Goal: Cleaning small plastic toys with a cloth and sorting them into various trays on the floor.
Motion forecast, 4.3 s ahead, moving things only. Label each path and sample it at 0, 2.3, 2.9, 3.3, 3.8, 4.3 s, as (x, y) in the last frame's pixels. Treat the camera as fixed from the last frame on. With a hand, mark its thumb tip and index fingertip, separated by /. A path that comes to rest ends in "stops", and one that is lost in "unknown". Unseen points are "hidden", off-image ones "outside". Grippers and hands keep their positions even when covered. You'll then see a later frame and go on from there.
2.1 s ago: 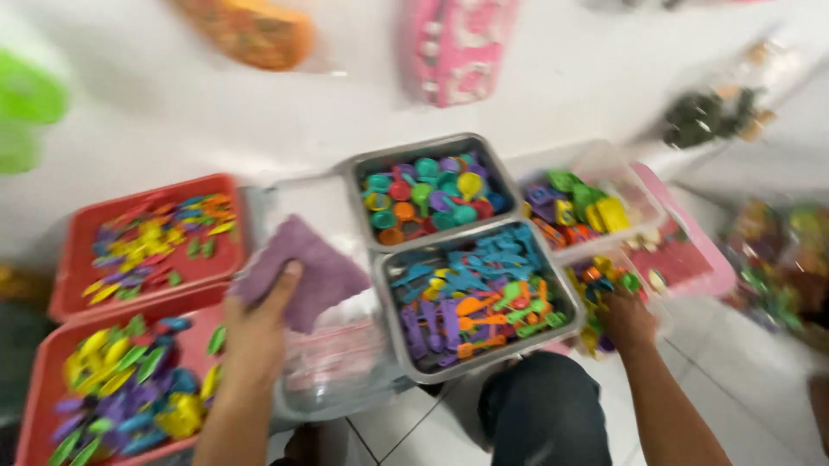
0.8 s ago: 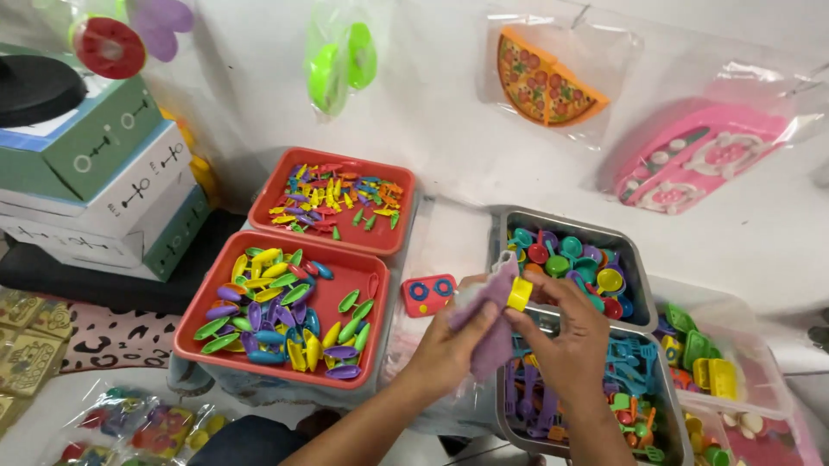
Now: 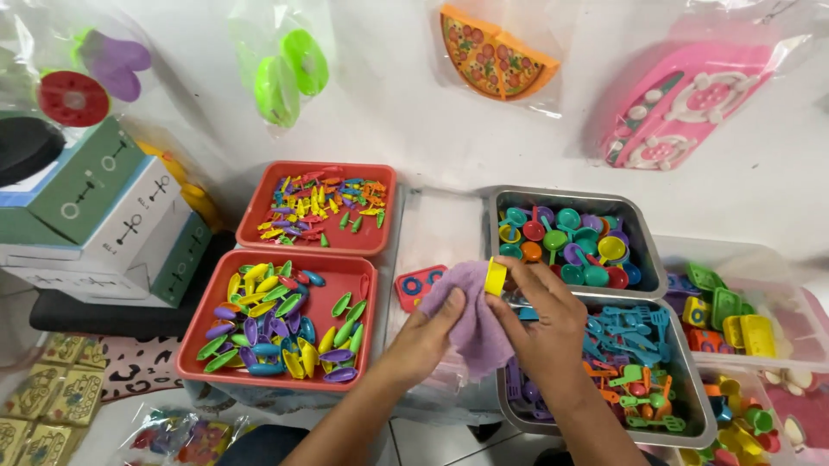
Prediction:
purple and grey cloth: (471, 317) (446, 279) (455, 287) (461, 290) (470, 305) (463, 317)
yellow toy pot: (495, 277) (441, 261) (460, 273) (473, 281) (492, 299) (480, 301)
left hand: (454, 292)/(475, 299) (425, 266)/(447, 283) (452, 302)/(464, 284) (454, 294)/(468, 289) (459, 297)/(481, 304) (448, 296)/(490, 296)

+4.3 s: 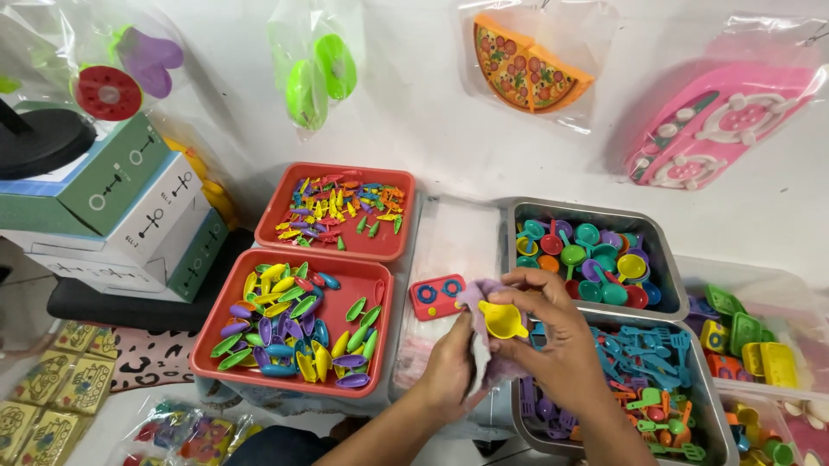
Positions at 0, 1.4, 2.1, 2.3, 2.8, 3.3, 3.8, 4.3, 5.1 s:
purple and grey cloth: (482, 334) (477, 297) (474, 298) (465, 292) (467, 295) (484, 313) (466, 284) (489, 310) (434, 280)
yellow toy pot: (503, 320) hidden (507, 299) (494, 310) (499, 308) (513, 311) (518, 302) (493, 315) (458, 334)
left hand: (467, 312)/(509, 314) (484, 319)/(484, 315) (478, 322)/(480, 311) (472, 315)/(476, 299) (480, 311)/(477, 296) (482, 324)/(475, 302) (468, 295)/(474, 270) (487, 313)/(496, 314) (378, 251)/(419, 269)
right hand: (489, 349)/(488, 299) (497, 335)/(499, 290) (512, 320)/(504, 294) (499, 328)/(493, 293) (502, 317)/(490, 283) (519, 305)/(505, 299) (520, 330)/(524, 287) (492, 338)/(506, 288) (464, 358)/(449, 321)

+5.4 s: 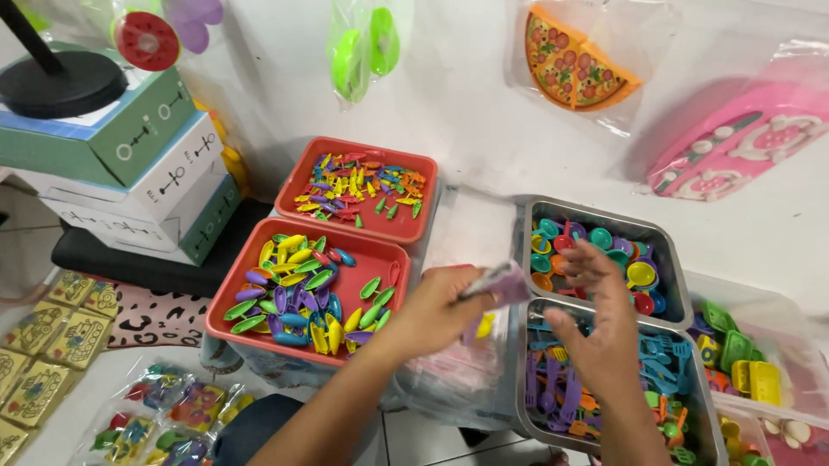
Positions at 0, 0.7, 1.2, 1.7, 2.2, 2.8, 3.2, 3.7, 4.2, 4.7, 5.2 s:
purple and grey cloth: (496, 286) (518, 333) (515, 333) (515, 321) (523, 339) (483, 260) (425, 223) (428, 223) (455, 245) (447, 238) (460, 239)
orange toy frying pan: (541, 281) (541, 281) (541, 281) (541, 281) (541, 281) (541, 281) (541, 281) (541, 281) (510, 266) (501, 291) (525, 252)
left hand: (488, 304)/(504, 301) (497, 293)/(507, 317) (486, 281)/(495, 317) (509, 332)/(509, 305) (506, 348)/(518, 315) (461, 239)/(470, 244) (404, 206)/(412, 210) (401, 206)/(415, 208) (432, 230)/(449, 232) (427, 226)/(444, 225) (436, 233)/(455, 230)
right hand: (538, 314)/(565, 252) (553, 308)/(550, 289) (569, 322)/(564, 311) (535, 319)/(555, 301) (544, 326)/(562, 265) (555, 300)/(536, 291) (660, 291)/(634, 260) (563, 275)/(560, 265) (569, 271)/(576, 261) (536, 276)/(544, 262) (520, 272)/(525, 239)

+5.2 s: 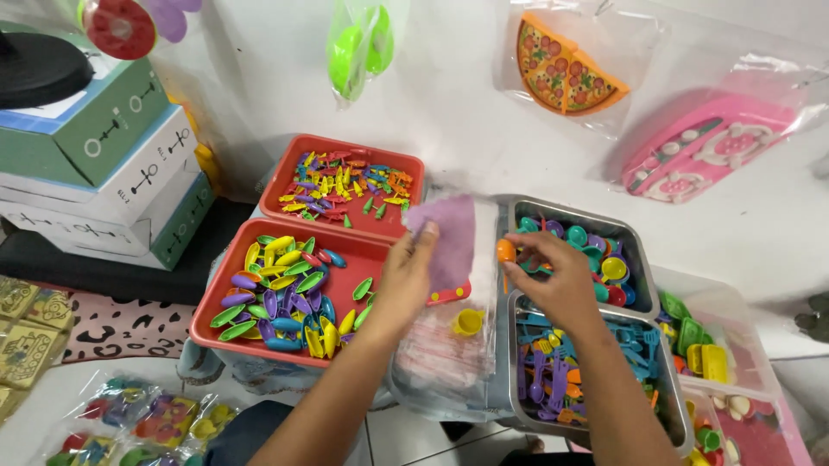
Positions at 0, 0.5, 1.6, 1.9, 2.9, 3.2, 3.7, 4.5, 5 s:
purple and grey cloth: (444, 241) (491, 298) (487, 297) (477, 287) (502, 320) (504, 287) (493, 294) (512, 300) (492, 287)
orange toy frying pan: (505, 252) (513, 278) (507, 277) (506, 277) hidden hidden (493, 278) hidden hidden
left hand: (422, 236)/(438, 233) (479, 316)/(500, 277) (478, 282)/(487, 270) (465, 298)/(473, 261) (481, 323)/(488, 309) (489, 295)/(490, 279) (493, 294)/(500, 279) (492, 309)/(498, 283) (493, 294)/(490, 284)
right hand: (501, 272)/(505, 240) (520, 302)/(512, 262) (518, 303)/(510, 285) (524, 293)/(519, 288) (519, 329)/(518, 328) (520, 304)/(516, 298) (508, 298)/(506, 289) (521, 322)/(518, 318) (511, 308)/(504, 302)

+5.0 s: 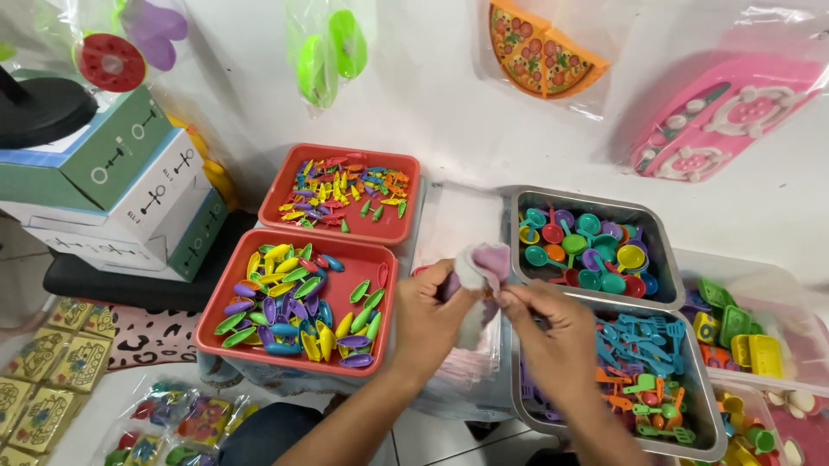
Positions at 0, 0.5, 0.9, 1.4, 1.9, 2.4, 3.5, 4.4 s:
purple and grey cloth: (479, 282) (482, 270) (481, 279) (492, 302) (423, 256) (432, 259) (476, 295) (483, 306)
orange toy frying pan: hidden (480, 285) (486, 269) (525, 271) (496, 290) (494, 280) stops
blue joined toy utensil set: hidden hidden hidden hidden hidden hidden (552, 280) (518, 297)
left hand: (481, 290)/(478, 279) (468, 286)/(485, 279) (481, 289)/(490, 290) (498, 302)/(481, 322) (378, 219)/(423, 231) (410, 246)/(426, 229) (461, 260)/(467, 263) (489, 298)/(488, 288)
right hand: (502, 304)/(495, 297) (484, 306)/(478, 294) (490, 306)/(488, 296) (537, 272)/(535, 254) (506, 288)/(511, 279) (547, 320)/(540, 309) (576, 266)/(581, 264) (519, 286)/(523, 276)

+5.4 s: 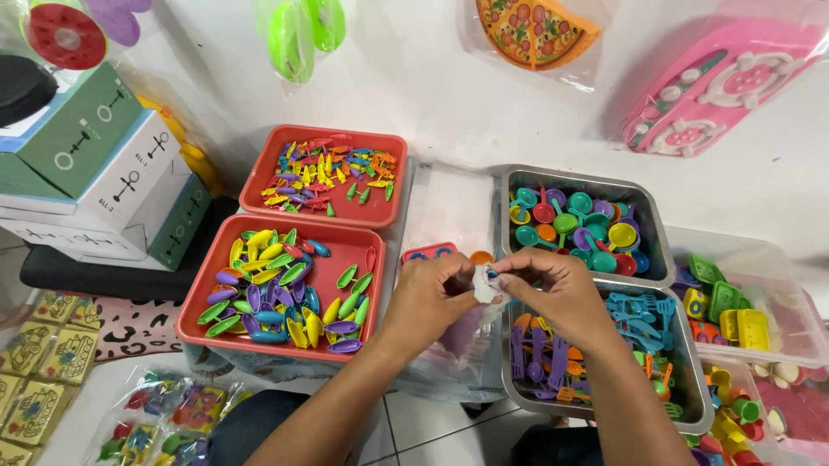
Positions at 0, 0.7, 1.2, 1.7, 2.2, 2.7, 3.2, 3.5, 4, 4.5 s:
purple and grey cloth: (477, 304) (480, 313) (481, 315) (467, 287) (462, 278) (435, 247) (456, 290) (472, 297) (468, 279) (474, 301)
blue joined toy utensil set: (495, 273) (514, 280) (515, 288) (495, 291) (512, 263) (553, 231) (516, 243) (497, 244) (506, 250) (496, 258)
left hand: (483, 293)/(481, 287) (487, 299)/(486, 291) (489, 300)/(483, 299) (478, 281)/(479, 272) (457, 248)/(467, 255) (390, 212)/(420, 205) (428, 242)/(456, 247) (441, 246)/(468, 264) (434, 260)/(450, 257) (481, 267)/(477, 264)
right hand: (503, 280)/(494, 271) (521, 264)/(521, 257) (517, 271)/(513, 263) (502, 285)/(485, 262) (528, 254)/(524, 241) (586, 225)/(585, 215) (545, 243)/(545, 234) (521, 243)/(524, 237) (527, 251)/(532, 241) (503, 263)/(506, 254)

